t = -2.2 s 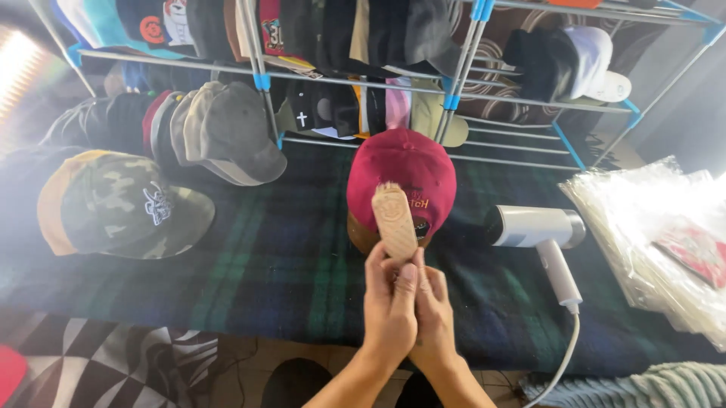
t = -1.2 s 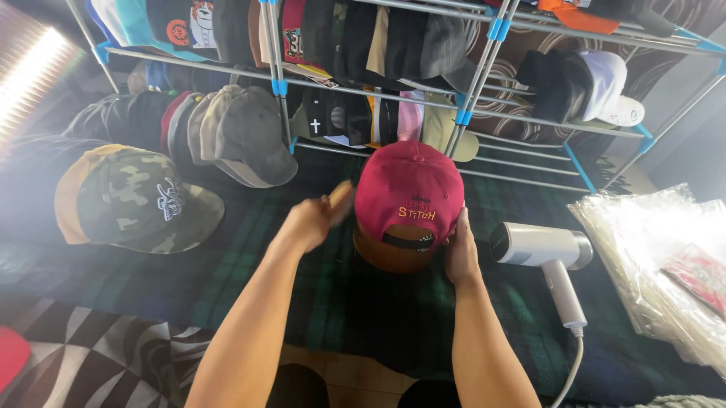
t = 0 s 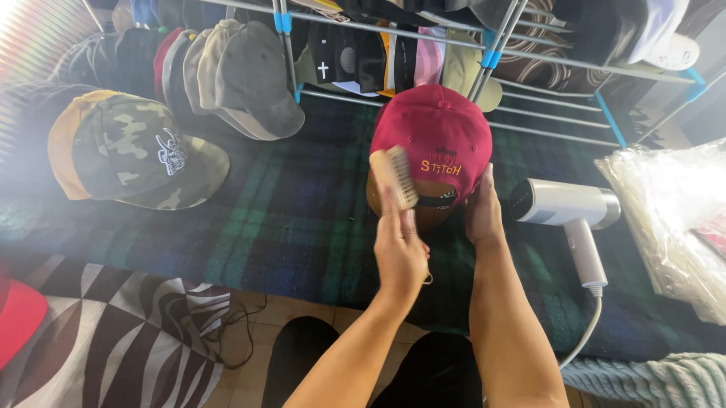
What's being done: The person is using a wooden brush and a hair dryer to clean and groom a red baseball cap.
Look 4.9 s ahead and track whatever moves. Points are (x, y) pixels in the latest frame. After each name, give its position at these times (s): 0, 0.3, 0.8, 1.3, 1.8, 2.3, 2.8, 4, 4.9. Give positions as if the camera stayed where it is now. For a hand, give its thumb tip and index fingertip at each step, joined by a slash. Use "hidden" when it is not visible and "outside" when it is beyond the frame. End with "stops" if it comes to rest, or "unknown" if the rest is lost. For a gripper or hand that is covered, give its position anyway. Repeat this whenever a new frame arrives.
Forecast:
wooden brush: (396, 193) (387, 181) (369, 154) (422, 95) (390, 106) (371, 154) (370, 207) (347, 154) (384, 146)
left hand: (407, 215)/(383, 186) (399, 207)/(378, 173) (373, 175)/(357, 142) (408, 107)/(420, 86) (379, 125)/(380, 98) (372, 173)/(359, 144) (375, 220)/(365, 206) (352, 156)/(352, 148) (381, 172)/(372, 137)

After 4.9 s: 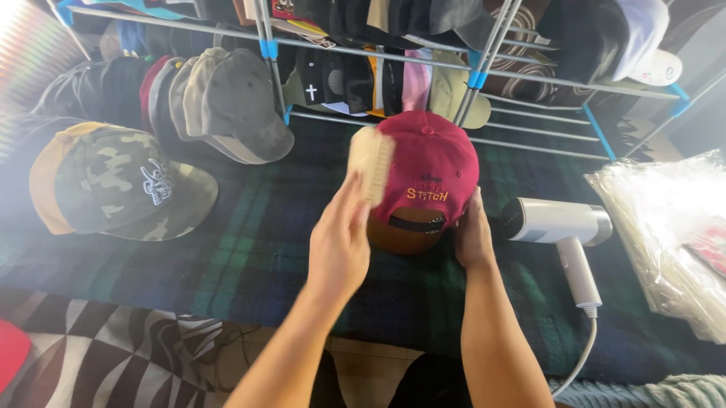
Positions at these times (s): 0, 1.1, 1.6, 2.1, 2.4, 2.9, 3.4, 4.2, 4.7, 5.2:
wooden brush: (366, 178) (452, 192) (429, 175) (381, 238) (379, 249) (474, 235) (479, 208) (486, 199) (479, 234) (454, 157)
left hand: (364, 205)/(354, 169) (370, 209)/(341, 188) (359, 218)/(357, 193) (293, 211)/(335, 193) (309, 207)/(330, 188) (374, 211)/(358, 183) (404, 224)/(354, 184) (396, 219)/(357, 183) stops
right hand: (478, 185)/(462, 171) (471, 233)/(477, 192) (446, 198)/(452, 194) (397, 256)/(391, 237) (396, 276)/(398, 261) (471, 253)/(483, 243) (477, 243)/(496, 226) (493, 206)/(483, 205) (476, 258)/(490, 241) (471, 189)/(473, 163)

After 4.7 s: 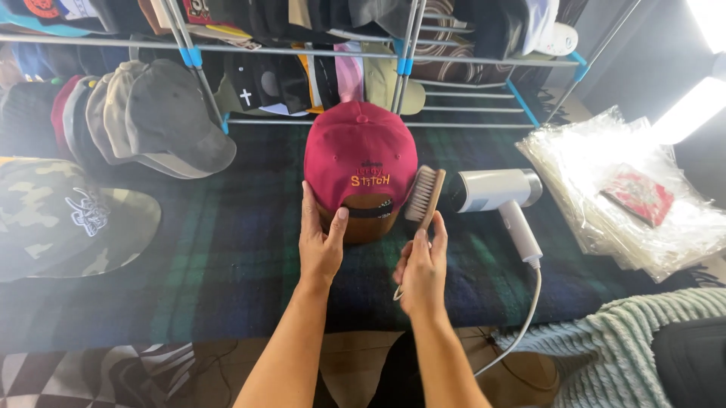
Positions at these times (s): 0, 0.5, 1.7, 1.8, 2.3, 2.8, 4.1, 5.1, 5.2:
wooden brush: (425, 210) (387, 140) (440, 199) (430, 194) (413, 121) (422, 190) (287, 195) (320, 113) (317, 122)
left hand: (344, 207)/(302, 180) (344, 207)/(305, 181) (348, 207)/(298, 181) (352, 205)/(312, 177) (343, 210)/(311, 179) (343, 210)/(311, 180) (297, 218)/(283, 193) (304, 138)/(303, 109) (307, 144)/(301, 118)
right hand: (425, 232)/(437, 215) (407, 167)/(405, 144) (441, 220)/(445, 203) (427, 228)/(435, 205) (434, 149)/(421, 136) (431, 197)/(427, 191) (321, 264)/(310, 226) (418, 173)/(418, 158) (421, 172)/(422, 157)

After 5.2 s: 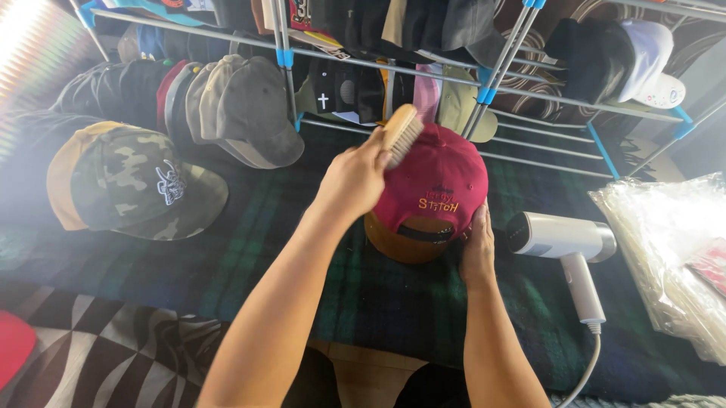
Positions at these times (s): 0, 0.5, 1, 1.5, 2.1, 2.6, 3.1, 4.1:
wooden brush: (395, 139) (365, 196) (359, 230) (384, 190) (417, 133) (382, 191) (408, 228) (424, 191)
left hand: (381, 159)/(379, 133) (369, 212)/(348, 188) (368, 239)/(351, 222) (388, 222)/(365, 186) (404, 144)/(415, 133) (379, 214)/(365, 181) (417, 258)/(392, 218) (370, 231)/(374, 205)
right hand: (487, 207)/(488, 191) (491, 209)/(490, 193) (486, 209)/(488, 194) (485, 210)/(486, 196) (485, 211)/(486, 198) (486, 210)/(485, 195) (407, 308)/(412, 267) (451, 224)/(439, 208)

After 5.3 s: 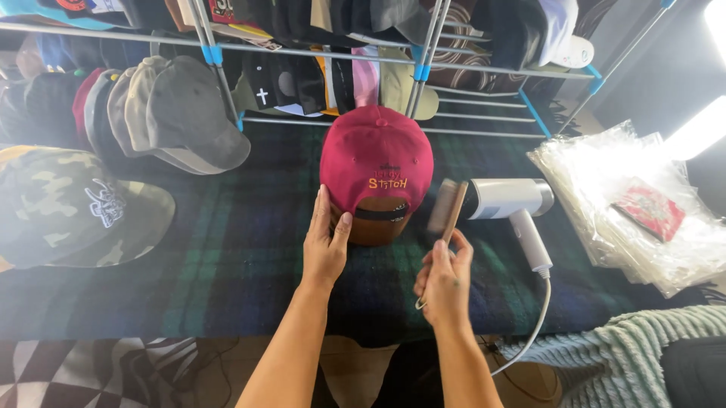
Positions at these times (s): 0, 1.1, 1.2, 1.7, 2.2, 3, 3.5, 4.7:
wooden brush: (448, 221) (436, 117) (402, 120) (435, 118) (460, 169) (391, 156) (367, 212) (308, 221)
left hand: (348, 212)/(324, 184) (350, 214)/(325, 186) (350, 215)/(327, 187) (349, 214)/(326, 187) (349, 213)/(324, 186) (344, 212)/(326, 187) (305, 206)/(326, 190) (235, 232)/(243, 213)
right hand: (443, 242)/(452, 230) (457, 146)/(457, 128) (448, 132)/(444, 120) (451, 124)/(439, 130) (465, 181)/(460, 173) (404, 192)/(402, 179) (389, 234)/(405, 229) (331, 236)/(325, 230)

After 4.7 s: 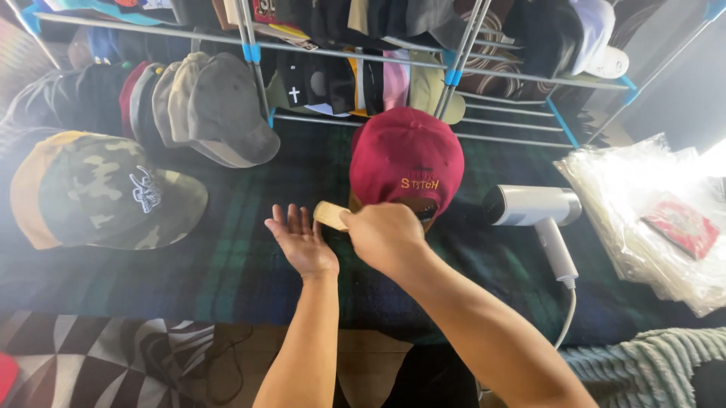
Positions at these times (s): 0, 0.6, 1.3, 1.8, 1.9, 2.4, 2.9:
wooden brush: (338, 218) (458, 221) (471, 235) (486, 251) stops
white hair dryer: (539, 212) (539, 212) (539, 212) (539, 212) (539, 212) (563, 201) (618, 196)
left hand: (266, 224)/(272, 207) (305, 211)/(305, 192) (337, 204)/(335, 191) (350, 207)/(337, 192) (359, 207)/(340, 190) (361, 212)/(344, 194) (457, 278)/(455, 248)
right hand: (361, 233)/(354, 228) (454, 242)/(462, 225) (475, 243)/(478, 236) (508, 243)/(509, 237) (549, 235)/(549, 233) (547, 249)/(556, 243) (536, 282)/(586, 256)

